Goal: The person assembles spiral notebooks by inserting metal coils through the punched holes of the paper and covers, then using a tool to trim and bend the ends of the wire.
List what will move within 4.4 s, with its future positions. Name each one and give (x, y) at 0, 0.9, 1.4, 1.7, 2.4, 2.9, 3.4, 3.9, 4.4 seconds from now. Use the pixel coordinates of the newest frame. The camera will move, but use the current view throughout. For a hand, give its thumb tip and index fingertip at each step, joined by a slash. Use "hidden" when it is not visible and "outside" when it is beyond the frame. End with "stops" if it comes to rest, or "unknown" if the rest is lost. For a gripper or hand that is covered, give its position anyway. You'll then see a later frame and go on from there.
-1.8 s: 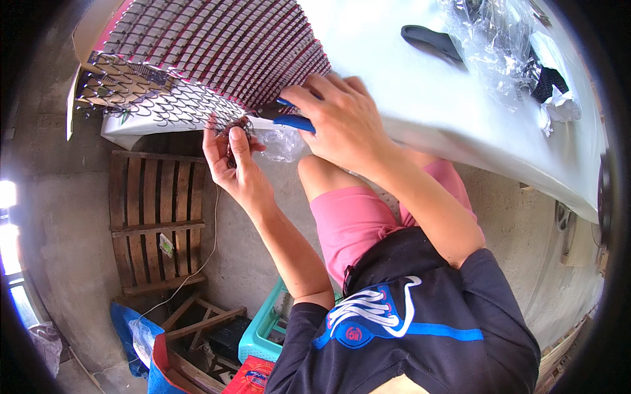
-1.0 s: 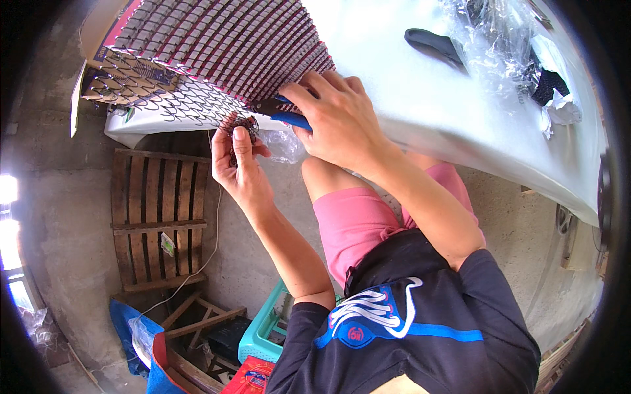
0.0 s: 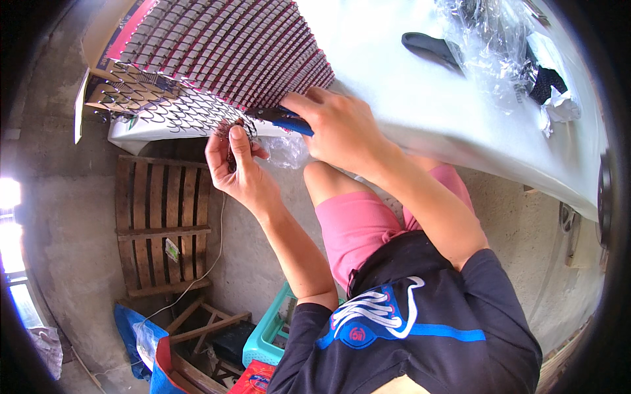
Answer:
blue-handled cutting pliers: (280, 117) (287, 112) (267, 111) (270, 107) (422, 177) (407, 204) (301, 100) (272, 103) (279, 103)
bunch of black wire coil offcuts: (238, 138) (233, 145) (233, 143) (228, 180) hidden hidden hidden hidden hidden
left hand: (233, 131)/(229, 124) (224, 129)/(214, 119) (218, 130)/(215, 117) (224, 160)/(214, 150) (475, 13)/outside (513, 150)/(512, 139) (212, 111)/(207, 103) (209, 108)/(214, 104) (205, 109)/(211, 105)
right hand: (307, 130)/(293, 104) (304, 124)/(291, 91) (291, 114)/(275, 91) (293, 125)/(282, 92) (419, 185)/(420, 161) (397, 205)/(388, 182) (328, 116)/(305, 76) (291, 122)/(278, 85) (300, 116)/(287, 83)

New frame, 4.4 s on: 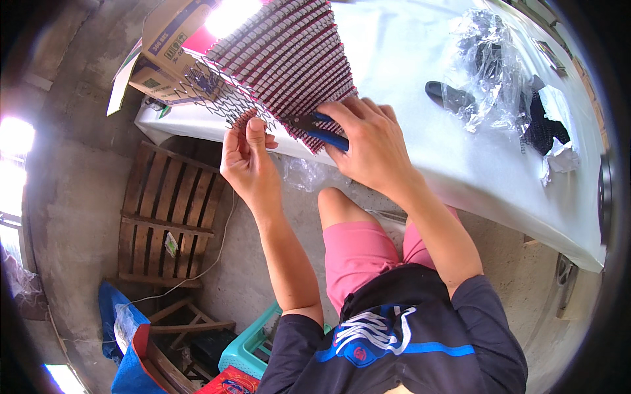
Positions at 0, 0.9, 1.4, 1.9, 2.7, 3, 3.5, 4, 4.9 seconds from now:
blue-handled cutting pliers: (314, 127) (303, 112) (298, 118) (305, 107) (290, 111) (294, 115) (289, 105) (292, 108) hidden
small bunch of black wire coil offcuts: hidden hidden hidden (243, 158) (235, 144) (237, 142) (237, 143) hidden hidden
left hand: (253, 118)/(257, 116) (256, 118)/(256, 115) (262, 124)/(254, 117) (230, 146)/(237, 134) (243, 108)/(247, 105) (242, 104)/(247, 103) (244, 106)/(248, 103) (230, 127)/(234, 113) (484, 81)/(489, 78)
right hand: (329, 142)/(324, 112) (323, 130)/(318, 93) (321, 127)/(311, 104) (324, 126)/(316, 87) (311, 128)/(306, 94) (315, 133)/(311, 104) (308, 124)/(304, 88) (310, 122)/(305, 96) (402, 201)/(396, 184)

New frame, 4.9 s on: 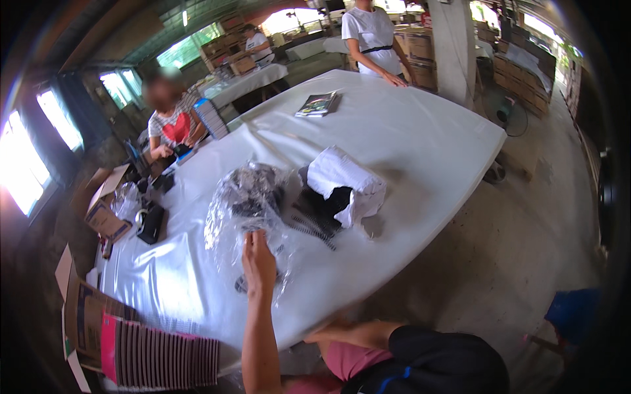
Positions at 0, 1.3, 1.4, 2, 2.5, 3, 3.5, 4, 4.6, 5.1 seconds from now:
blue-handled cutting pliers: hidden (227, 387) (194, 378) (170, 372) (168, 370) (161, 376) (165, 373) (159, 370) (160, 375) hidden
left hand: (262, 241)/(263, 233) (157, 393)/(141, 386) (147, 386)/(140, 380) (147, 387)/(143, 381) (146, 387)/(142, 381) (149, 388)/(144, 383) (148, 388)/(145, 382) (148, 389)/(140, 382) (147, 393)/(142, 388) (280, 328)/(277, 322)
right hand: (314, 346)/(300, 340) (241, 392)/(207, 386) (209, 380)/(176, 371) (189, 372)/(162, 362) (187, 371)/(159, 359) (179, 376)/(157, 364) (181, 375)/(164, 364) (174, 372)/(151, 357) (169, 371)/(160, 364) (264, 390)/(245, 381)

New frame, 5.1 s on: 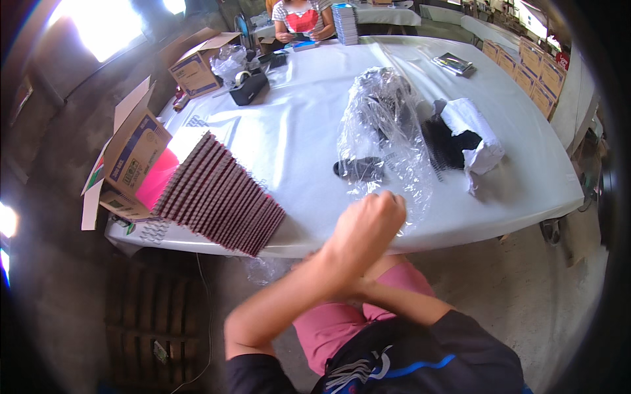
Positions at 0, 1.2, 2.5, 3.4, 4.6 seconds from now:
blue-handled cutting pliers: hidden (270, 233) (208, 217) (210, 207) (213, 204)
left hand: (384, 219)/(387, 211) (181, 235)/(153, 219) (160, 225)/(161, 216) (164, 227)/(165, 218) (147, 255)/(162, 255)
right hand: (302, 286)/(293, 267) (282, 247)/(262, 221) (221, 226)/(218, 204) (223, 219)/(208, 186) (225, 213)/(212, 185)

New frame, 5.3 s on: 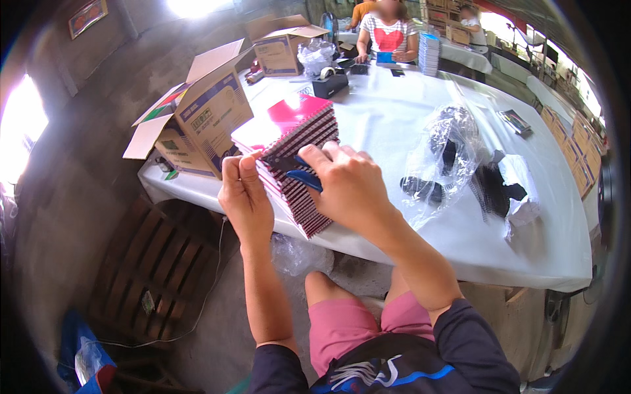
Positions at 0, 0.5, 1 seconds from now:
blue-handled cutting pliers: (295, 169) (351, 216) (424, 325)
left hand: (244, 157)/(255, 162) (219, 215)/(245, 217) (434, 162)/(435, 147)
right hand: (310, 181)/(307, 153) (352, 236)/(346, 210) (420, 339)/(417, 321)

